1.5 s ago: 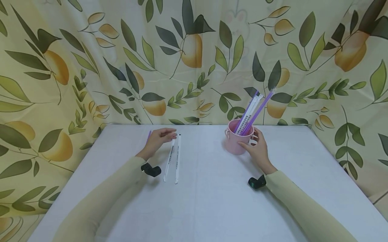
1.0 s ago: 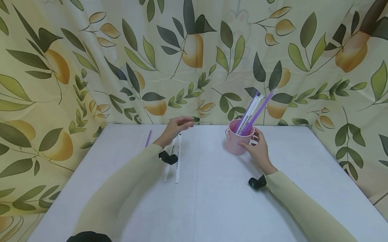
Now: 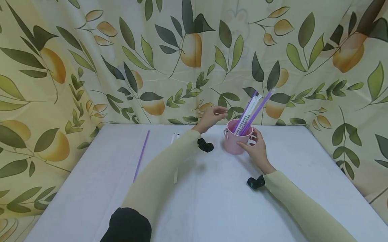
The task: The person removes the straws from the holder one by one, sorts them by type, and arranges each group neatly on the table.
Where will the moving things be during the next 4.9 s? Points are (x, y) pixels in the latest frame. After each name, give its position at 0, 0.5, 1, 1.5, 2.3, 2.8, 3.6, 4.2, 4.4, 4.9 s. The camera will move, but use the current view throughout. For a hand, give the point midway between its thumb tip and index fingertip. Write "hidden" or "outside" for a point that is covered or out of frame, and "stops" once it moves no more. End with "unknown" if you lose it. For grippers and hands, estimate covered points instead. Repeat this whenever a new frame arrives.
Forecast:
purple straw: (253, 118) (253, 118) (253, 118) (255, 119) (259, 124) (255, 114) (238, 90) (209, 89) (201, 95) (176, 110)
left hand: (234, 113) (251, 118) (259, 120) (261, 122) (262, 126) (259, 119) (245, 93) (218, 87) (210, 93) (184, 108)

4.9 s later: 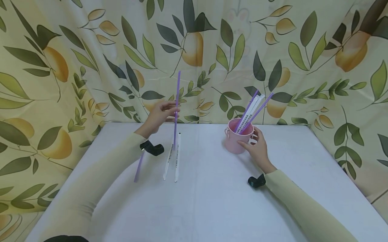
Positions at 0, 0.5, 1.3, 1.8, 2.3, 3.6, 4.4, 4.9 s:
purple straw: (177, 109) (151, 125) (135, 146) (134, 151) stops
left hand: (186, 107) (159, 119) (145, 139) (144, 144) (145, 147) (144, 147) (141, 143) (148, 128)

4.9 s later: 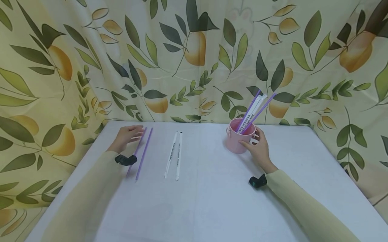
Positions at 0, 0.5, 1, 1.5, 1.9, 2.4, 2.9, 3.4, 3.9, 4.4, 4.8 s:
purple straw: (255, 117) (255, 117) (255, 117) (255, 117) (255, 117) (255, 117) (256, 118) (263, 124) (257, 117) (249, 95) (231, 78)
left hand: (150, 127) (170, 117) (198, 111) (233, 110) (253, 116) (260, 120) (261, 121) (264, 130) (262, 122) (255, 100) (240, 83)

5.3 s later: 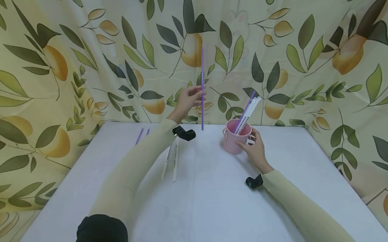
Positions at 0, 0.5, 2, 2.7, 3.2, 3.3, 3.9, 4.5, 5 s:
purple straw: (202, 88) (180, 110) (125, 150) (123, 152) stops
left hand: (211, 90) (188, 109) (134, 145) (133, 147) (131, 147) (130, 147) (137, 136) (163, 127) (190, 121)

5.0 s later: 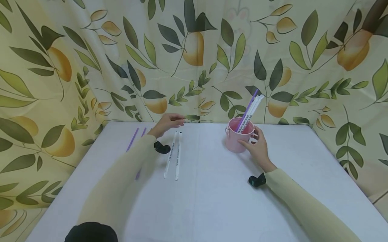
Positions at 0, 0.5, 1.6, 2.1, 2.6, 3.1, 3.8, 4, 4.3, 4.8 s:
white paper-wrapped straw: (249, 116) (249, 116) (249, 116) (249, 117) (255, 121) (255, 127) (254, 118) (251, 110) (248, 99) (233, 92)
left hand: (192, 120) (220, 115) (252, 117) (257, 119) (259, 122) (262, 130) (261, 120) (259, 111) (256, 101) (241, 92)

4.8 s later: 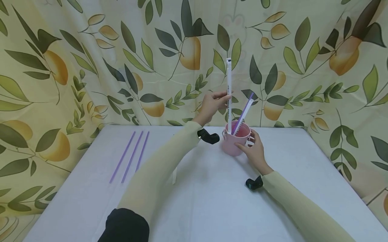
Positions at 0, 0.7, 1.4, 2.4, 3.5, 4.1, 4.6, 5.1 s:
white paper-wrapped straw: (229, 95) (189, 123) (162, 150) (161, 158) stops
left hand: (237, 95) (197, 118) (171, 142) (170, 152) (168, 142) (182, 123) (205, 114) (226, 114)

